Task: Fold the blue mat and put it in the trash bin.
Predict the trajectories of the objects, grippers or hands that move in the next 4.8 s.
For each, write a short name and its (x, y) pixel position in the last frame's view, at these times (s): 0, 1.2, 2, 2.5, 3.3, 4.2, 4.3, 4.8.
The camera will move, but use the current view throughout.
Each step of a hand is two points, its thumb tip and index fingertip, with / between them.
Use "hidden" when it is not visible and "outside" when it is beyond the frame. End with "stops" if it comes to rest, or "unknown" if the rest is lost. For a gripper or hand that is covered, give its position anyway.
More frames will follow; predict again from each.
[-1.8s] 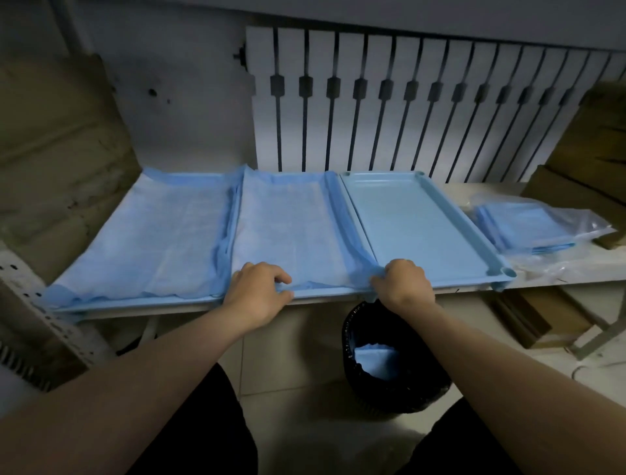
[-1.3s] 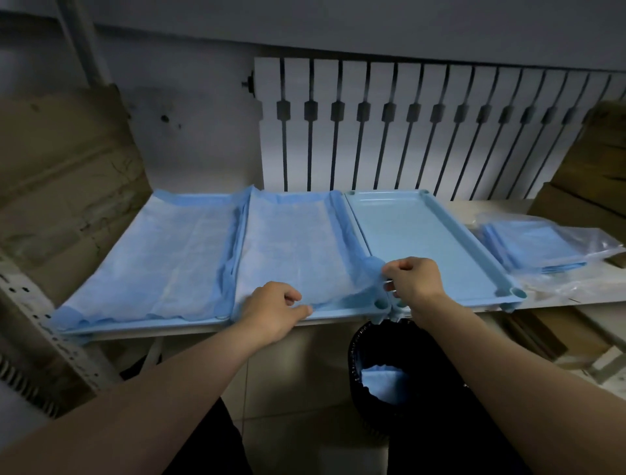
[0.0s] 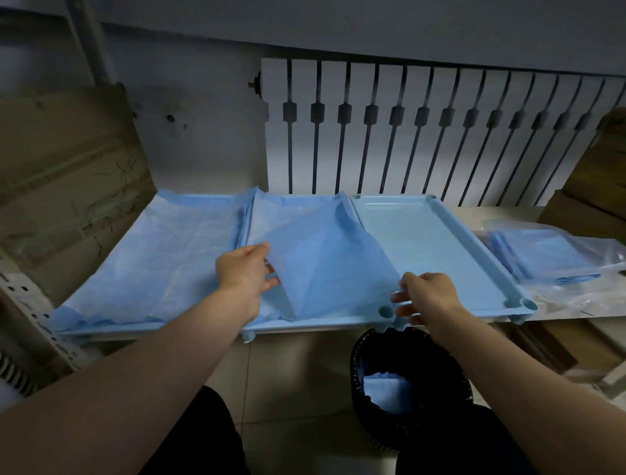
blue disposable mat: (313, 258) (311, 258) (312, 202) (330, 73) (351, 4) (330, 251) stops
left hand: (268, 243)/(270, 249) (296, 225)/(310, 218) (170, 68)/(182, 115) outside outside (218, 255)/(210, 270) (222, 262)/(215, 277) (231, 228)/(220, 246)
right hand: (402, 282)/(401, 291) (347, 196)/(333, 217) (443, 160)/(442, 164) outside outside (437, 259)/(429, 257) (441, 262)/(437, 267) (438, 231)/(429, 217)

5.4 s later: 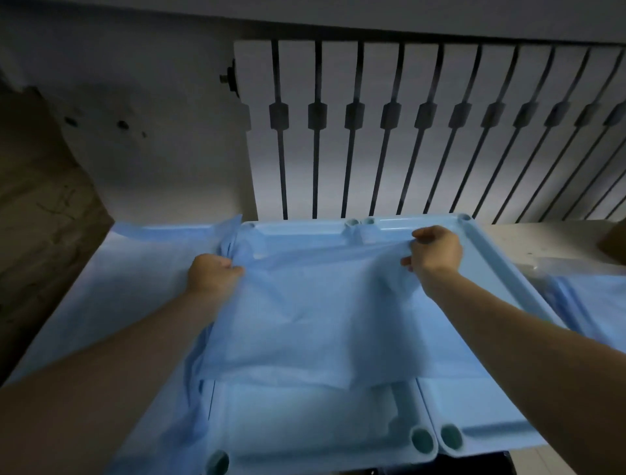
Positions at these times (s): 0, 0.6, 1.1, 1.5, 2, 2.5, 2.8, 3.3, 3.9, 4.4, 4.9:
blue disposable mat: (328, 313) (333, 296) (340, 296) (375, 308) (398, 328) (400, 326) (408, 319) (394, 326) (400, 330) (403, 330) (408, 330)
left hand: (239, 271)/(232, 277) (245, 245)/(238, 251) (270, 314)/(260, 294) (279, 342)/(270, 308) (297, 365)/(275, 341) (343, 335)/(328, 297) (381, 340)/(359, 299) (384, 346)/(358, 300) (398, 360)/(368, 311) (399, 351)/(365, 304) (431, 352)/(414, 311)
right hand: (422, 246)/(412, 236) (400, 233)/(400, 207) (428, 362)/(411, 312) (541, 405)/(523, 389) (482, 362)/(471, 350) (430, 347)/(418, 314) (387, 345)/(376, 303) (367, 280)/(376, 253) (418, 337)/(409, 301) (477, 328)/(483, 297) (455, 384)/(441, 349)

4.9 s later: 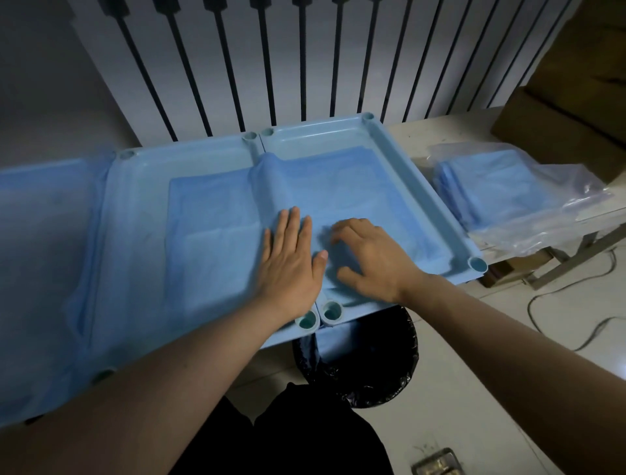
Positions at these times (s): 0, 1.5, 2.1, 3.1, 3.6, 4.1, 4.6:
blue disposable mat: (298, 230) (297, 232) (296, 231) (280, 231) (284, 222) (277, 215) (281, 228)
left hand: (320, 247)/(305, 212) (302, 273)/(298, 226) (233, 291)/(243, 242) (172, 244)/(157, 263) (182, 226)/(172, 235) (150, 210)/(140, 226) (149, 231)/(140, 228)
right hand: (337, 268)/(333, 243) (391, 263)/(389, 213) (363, 267)/(363, 258) (395, 244)/(405, 248) (395, 202)/(399, 212) (397, 168)/(395, 180) (404, 198)/(401, 181)

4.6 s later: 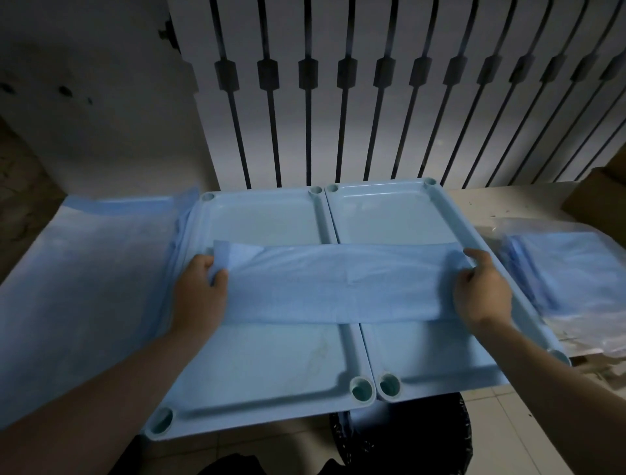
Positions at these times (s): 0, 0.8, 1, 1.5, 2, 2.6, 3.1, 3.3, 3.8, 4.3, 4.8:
left hand: (220, 271)/(211, 266) (212, 272)/(211, 250) (227, 267)/(207, 249) (346, 271)/(333, 235) (336, 274)/(320, 243) (303, 247)/(303, 251) (357, 272)/(345, 236) (349, 276)/(333, 240) (346, 273)/(322, 243) (292, 277)/(274, 249) (284, 269)/(262, 237)
right hand: (470, 270)/(467, 252) (465, 287)/(456, 260) (463, 288)/(458, 262) (352, 277)/(345, 247) (395, 270)/(396, 247) (434, 261)/(429, 254) (372, 268)/(360, 256) (360, 278)/(359, 255) (392, 254)/(400, 229) (360, 271)/(363, 250) (361, 271)/(362, 250)

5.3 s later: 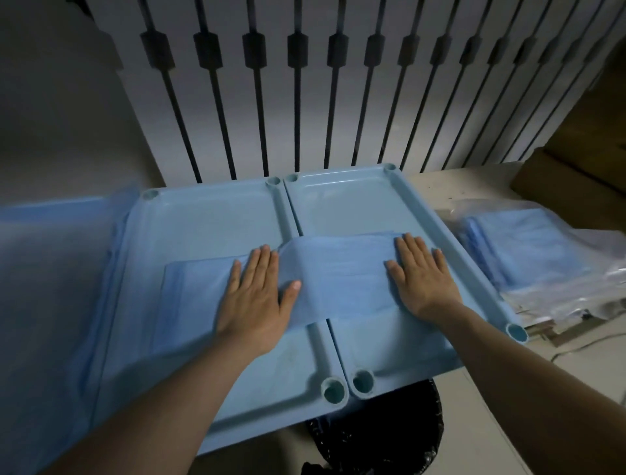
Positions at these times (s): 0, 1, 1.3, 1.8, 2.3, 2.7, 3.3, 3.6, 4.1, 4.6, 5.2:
blue disposable mat: (305, 284) (333, 278) (315, 291) (286, 295) (287, 298) (286, 297) (343, 293) (341, 292) (343, 294) (350, 290) (364, 290)
left hand: (292, 283)/(272, 246) (356, 293)/(332, 247) (361, 300)/(346, 262) (350, 286)/(341, 245) (354, 304)/(338, 258) (353, 307)/(335, 258) (396, 302)/(377, 254) (392, 310)/(374, 264) (393, 312)/(370, 263) (395, 311)/(385, 268) (388, 233)/(378, 256)
right hand: (392, 261)/(401, 236) (433, 258)/(445, 256) (417, 264)/(423, 264) (354, 319)/(340, 281) (349, 282)/(348, 248) (378, 289)/(398, 290) (440, 286)/(442, 271) (380, 268)/(372, 245) (410, 260)/(422, 242) (429, 288)/(454, 294) (414, 288)/(422, 277)

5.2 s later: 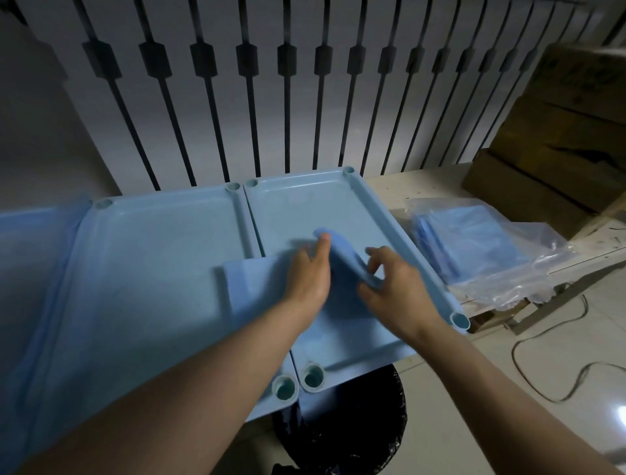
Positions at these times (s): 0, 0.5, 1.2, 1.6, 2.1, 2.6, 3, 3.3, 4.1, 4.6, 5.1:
blue disposable mat: (318, 289) (307, 295) (309, 293) (324, 288) (356, 278) (335, 302) (336, 293) (332, 292) (336, 294) (338, 295) (369, 362)
left hand: (337, 233)/(332, 255) (309, 270)/(310, 224) (315, 303)/(300, 264) (323, 302)/(310, 265) (354, 297)/(355, 280) (311, 281)/(293, 243) (336, 295)/(324, 250) (347, 335)/(325, 265) (340, 323)/(314, 265) (305, 318)/(301, 292) (330, 339)/(296, 309)
right hand: (364, 284)/(370, 273) (337, 274)/(322, 245) (350, 276)/(371, 254) (360, 282)/(383, 288) (385, 274)/(398, 270) (366, 279)/(373, 274) (359, 287)/(380, 299) (341, 277)/(337, 248) (346, 285)/(363, 257) (336, 308)/(364, 306) (387, 400)/(369, 362)

